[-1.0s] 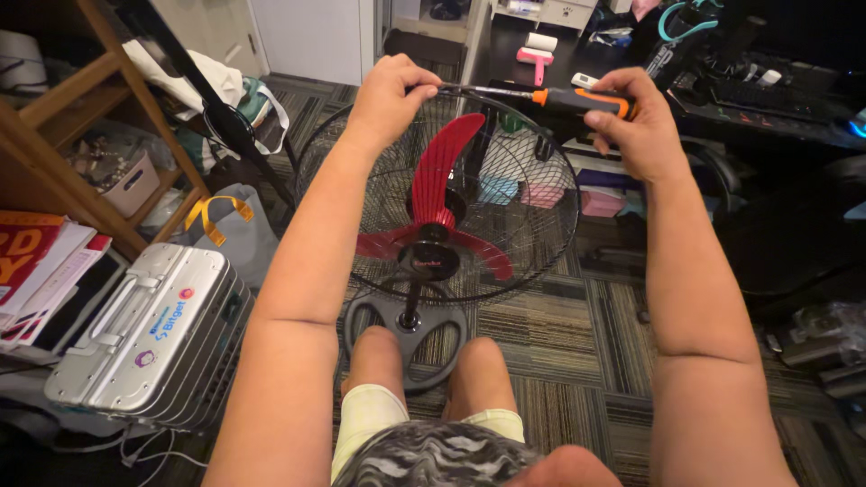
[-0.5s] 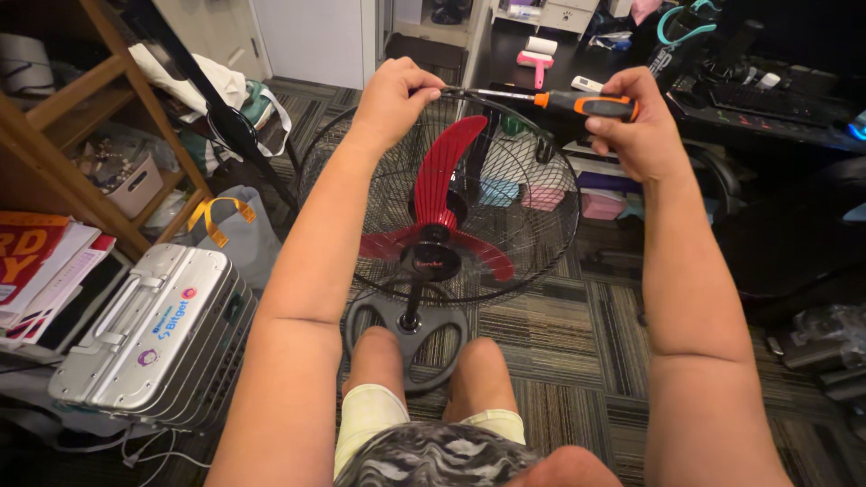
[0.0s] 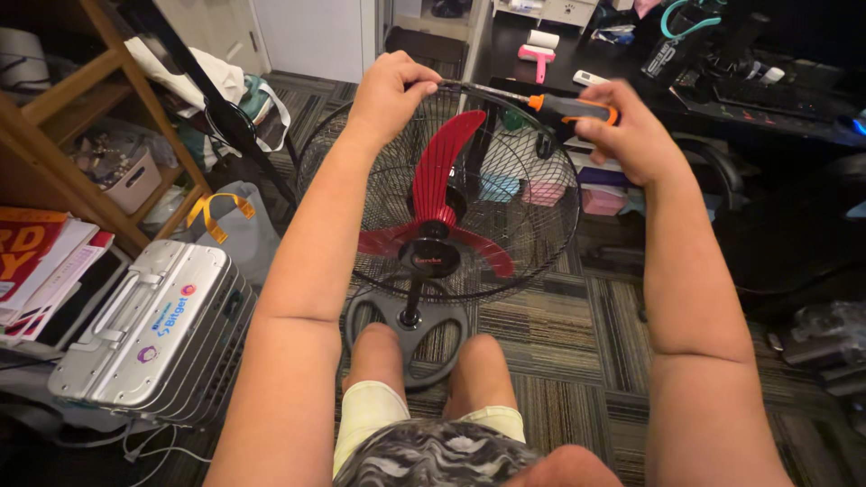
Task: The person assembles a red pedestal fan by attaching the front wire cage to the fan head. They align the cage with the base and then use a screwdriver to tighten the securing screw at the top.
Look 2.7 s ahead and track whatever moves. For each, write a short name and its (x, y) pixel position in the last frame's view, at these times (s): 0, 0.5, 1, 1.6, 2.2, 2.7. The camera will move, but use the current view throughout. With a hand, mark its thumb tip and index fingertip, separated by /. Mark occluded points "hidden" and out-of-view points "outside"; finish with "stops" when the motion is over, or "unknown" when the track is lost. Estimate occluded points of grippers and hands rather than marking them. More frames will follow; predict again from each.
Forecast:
orange and black screwdriver: (539, 103) (539, 104) (543, 94) (542, 104) (541, 108) (539, 121)
right hand: (583, 121)/(587, 104) (588, 107)/(587, 110) (597, 91)/(599, 96) (581, 119)/(584, 110) (569, 139)/(583, 106) (574, 144)/(575, 135)

